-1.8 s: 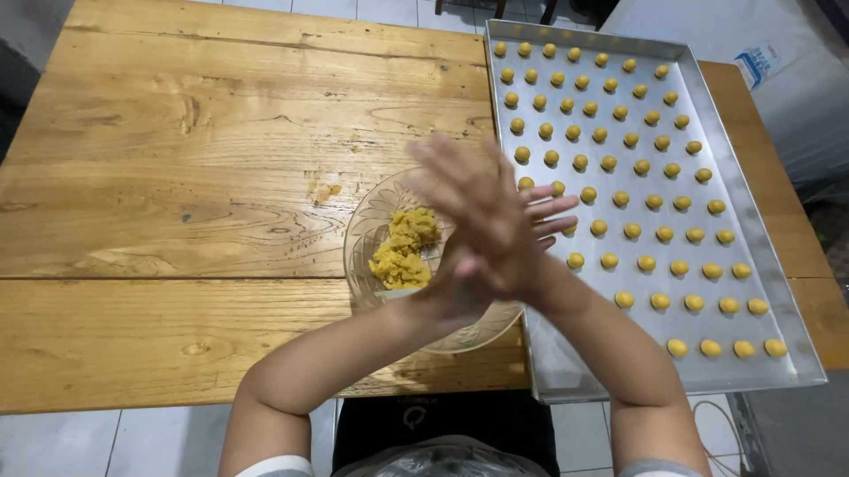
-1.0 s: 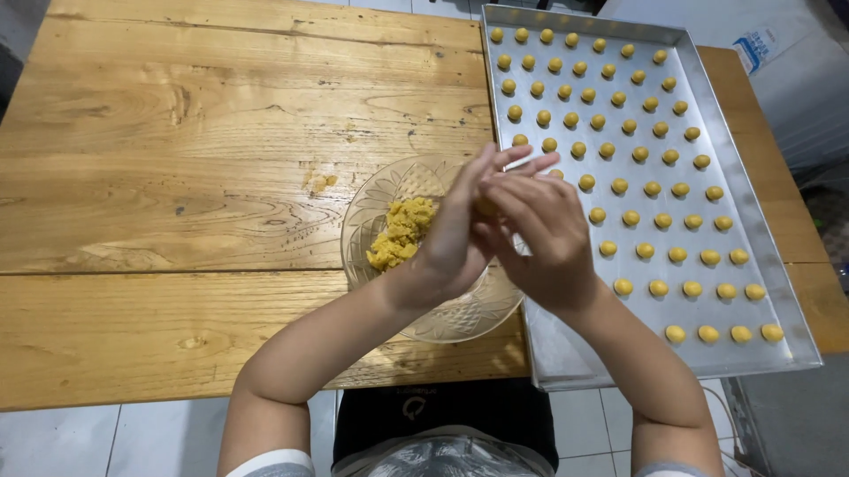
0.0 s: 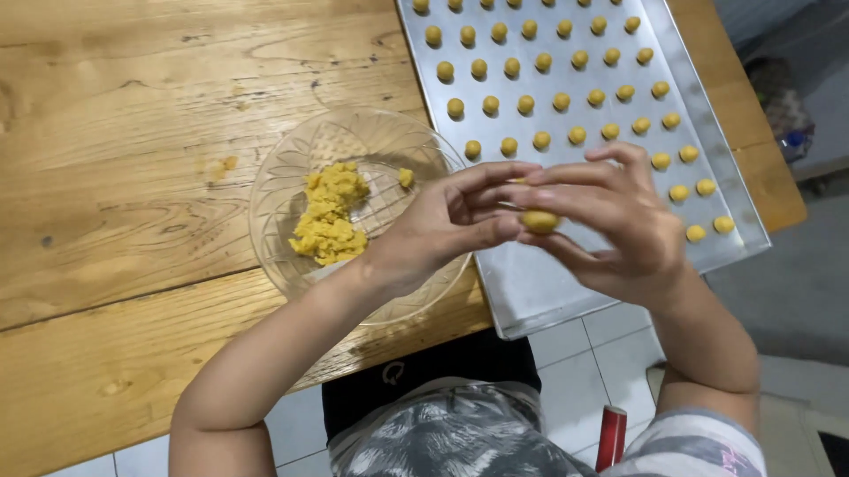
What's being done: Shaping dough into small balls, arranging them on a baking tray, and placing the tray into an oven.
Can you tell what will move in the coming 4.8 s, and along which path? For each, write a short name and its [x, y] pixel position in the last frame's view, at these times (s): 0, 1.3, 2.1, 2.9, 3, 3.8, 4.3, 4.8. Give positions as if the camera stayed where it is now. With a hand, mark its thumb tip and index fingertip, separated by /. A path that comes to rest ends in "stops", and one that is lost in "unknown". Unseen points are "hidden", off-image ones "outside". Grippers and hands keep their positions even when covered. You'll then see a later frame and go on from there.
translucent plastic spoon: [332, 269] hidden [362, 212] [291, 144] [292, 145] [292, 149] [308, 159] [308, 157]
yellow dough ball: [539, 220] [600, 260] hidden hidden hidden hidden hidden hidden
left hand: [513, 225]/[533, 168] [435, 234]/[438, 213] [325, 244]/[323, 223] [289, 180]/[279, 168] [291, 181]/[281, 170] [287, 188]/[283, 176] [302, 193]/[299, 180] [301, 193]/[297, 179]
right hand: [522, 231]/[542, 194] [607, 272]/[599, 236] [431, 192]/[391, 180] [345, 191]/[346, 178] [345, 192]/[347, 179] [357, 170]/[338, 151] [398, 205]/[382, 199] [397, 207]/[387, 193]

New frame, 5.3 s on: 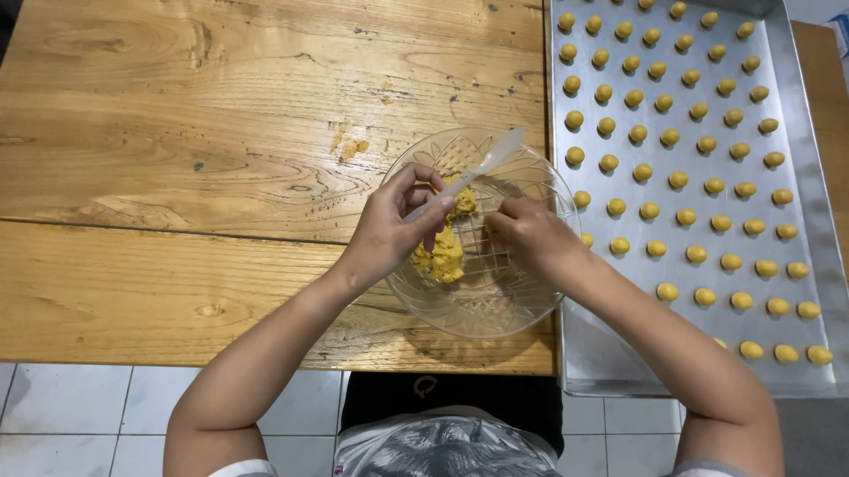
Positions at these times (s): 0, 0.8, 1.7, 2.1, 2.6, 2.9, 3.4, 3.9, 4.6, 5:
translucent plastic spoon: [467, 179] [467, 173] [470, 178] [472, 178] [475, 179] [475, 181] [474, 182] [487, 194] [492, 234] [487, 242]
yellow dough ball: [488, 231] [525, 225] [535, 207] [543, 211] [549, 215] [542, 211] [560, 210] [555, 213] [533, 217] [528, 222]
left hand: [451, 205]/[447, 191] [447, 204]/[444, 191] [450, 207]/[446, 193] [451, 207]/[447, 194] [451, 209]/[447, 196] [453, 209]/[449, 198] [452, 210]/[449, 197] [461, 225]/[471, 193] [475, 256]/[489, 229] [472, 263]/[487, 238]
right hand: [500, 235]/[491, 225] [523, 238]/[503, 211] [538, 213]/[521, 193] [537, 215]/[525, 202] [534, 235]/[529, 190] [538, 220]/[534, 201] [552, 222]/[552, 189] [560, 222]/[540, 191] [542, 223]/[540, 211] [536, 221]/[533, 207]

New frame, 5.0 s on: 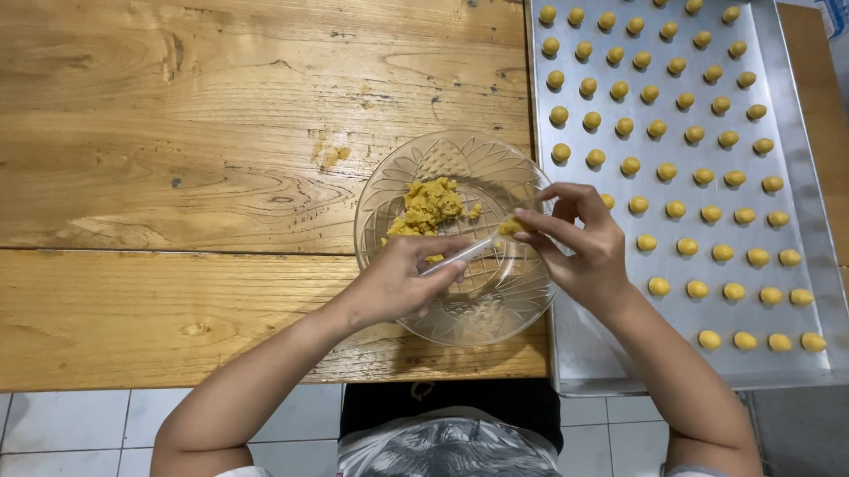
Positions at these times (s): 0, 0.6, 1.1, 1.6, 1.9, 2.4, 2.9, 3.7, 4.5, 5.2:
translucent plastic spoon: [472, 249] [476, 252] [480, 253] [481, 253] [479, 249] [480, 245] [486, 255] [442, 304] stops
yellow dough ball: [512, 227] [526, 230] [528, 230] [529, 229] [521, 221] [524, 215] [521, 218] [560, 223] hidden hidden
left hand: [457, 271]/[472, 245] [464, 275]/[482, 249] [466, 275]/[486, 248] [465, 277]/[483, 250] [464, 273]/[478, 247] [458, 269]/[470, 241] [470, 280]/[486, 249] [499, 258]/[486, 155] [534, 138]/[556, 103] [454, 129]/[552, 79]
right hand: [521, 225]/[517, 211] [521, 240]/[509, 212] [518, 246]/[511, 223] [528, 230]/[515, 212] [531, 223]/[529, 202] [547, 190]/[528, 194] [504, 228]/[524, 199] [559, 230]/[547, 209] [522, 239]/[543, 197] [483, 278]/[465, 124]

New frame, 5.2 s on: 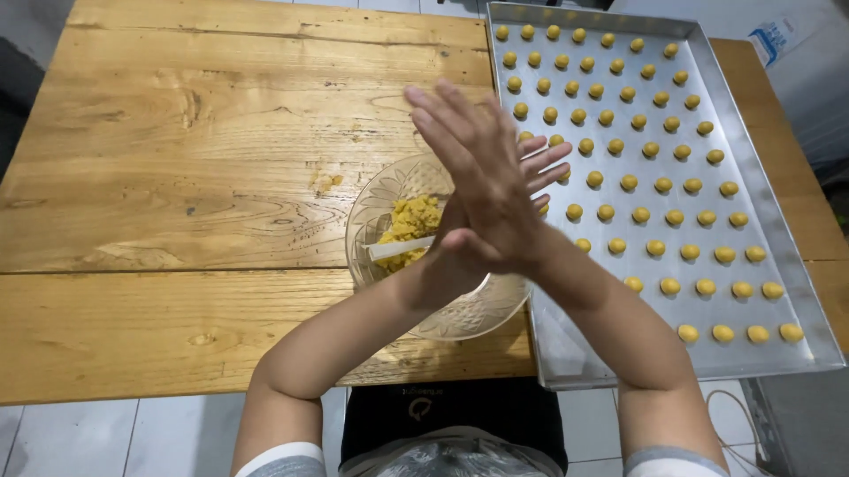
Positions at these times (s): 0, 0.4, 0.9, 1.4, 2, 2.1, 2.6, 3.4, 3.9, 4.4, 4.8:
yellow dough ball: hidden hidden hidden hidden hidden hidden hidden hidden [562, 203] [657, 281] [626, 329]
left hand: [417, 136]/[493, 94] [465, 195]/[530, 136] [414, 275]/[424, 170] [464, 183]/[530, 137] [458, 182]/[531, 134] [473, 194]/[542, 135] [510, 200]/[558, 153] [547, 192]/[566, 144] [572, 206]/[588, 169] [565, 198]/[561, 147] [553, 192]/[551, 149]
right hand: [442, 243]/[419, 125] [456, 234]/[422, 127] [471, 233]/[435, 130] [451, 271]/[415, 175] [453, 297]/[406, 201] [458, 258]/[427, 164] [466, 261]/[441, 160] [510, 204]/[523, 196] [555, 196]/[566, 179] [648, 297]/[642, 277] [621, 342]/[622, 332]

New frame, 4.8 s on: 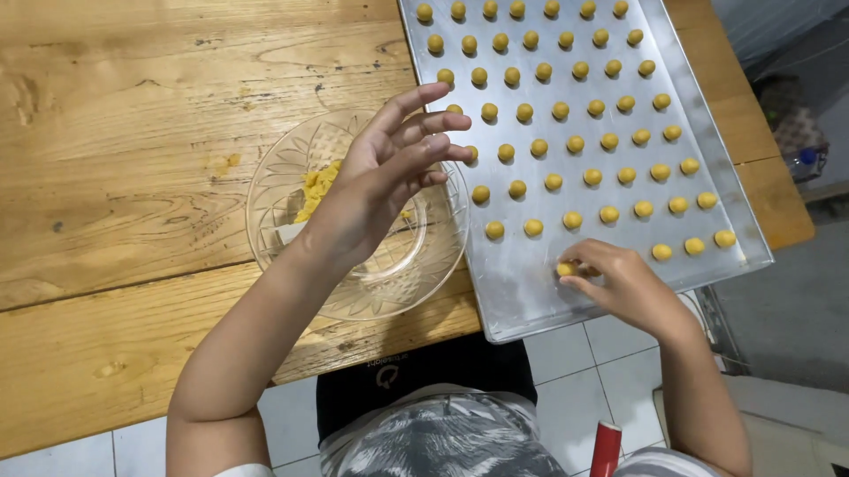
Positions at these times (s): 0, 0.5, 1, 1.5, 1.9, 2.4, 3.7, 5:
translucent plastic spoon: [292, 232] [292, 232] [370, 205] [366, 205] [333, 187] [297, 159] [309, 173] [319, 175]
yellow dough ball: [566, 269] [556, 274] stops
left hand: [441, 145]/[446, 90] [414, 157]/[424, 85] [371, 222]/[346, 210] [336, 208]/[336, 199] [315, 214]/[310, 209] [308, 189]/[307, 166] [320, 200]/[323, 182] [324, 202]/[330, 187]
right hand: [563, 283]/[564, 273] [555, 288]/[552, 276] [549, 285]/[543, 236] [474, 271]/[462, 232] [443, 214]/[430, 188] [370, 198]/[358, 171] [408, 184]/[380, 174] [383, 193]/[362, 190]

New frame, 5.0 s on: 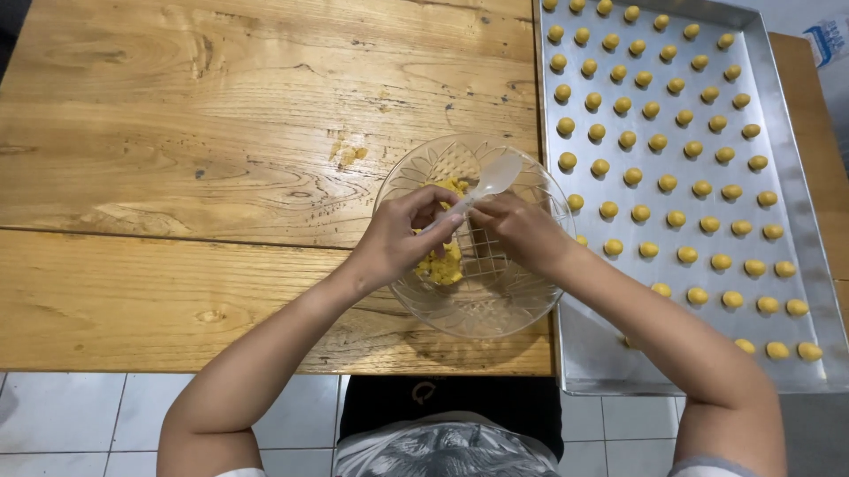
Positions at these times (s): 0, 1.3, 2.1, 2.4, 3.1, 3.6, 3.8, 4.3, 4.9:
translucent plastic spoon: [471, 197] [470, 201] [470, 198] [471, 199] [474, 203] [475, 207] [475, 207] [477, 207] [487, 223]
small piece of yellow dough: hidden hidden [516, 242] [526, 248] [533, 250] [518, 283] [513, 276] [514, 273] [520, 274]
left hand: [457, 221]/[462, 208] [460, 223]/[465, 211] [459, 223]/[462, 212] [458, 223]/[463, 212] [461, 226]/[464, 214] [461, 229]/[466, 216] [461, 229]/[467, 216] [461, 231]/[467, 218] [465, 236]/[477, 226]
right hand: [487, 221]/[467, 213] [520, 254]/[501, 247] [510, 251]/[499, 235] [517, 251]/[504, 249] [520, 255]/[504, 249] [505, 290]/[505, 274] [503, 283]/[496, 262] stops

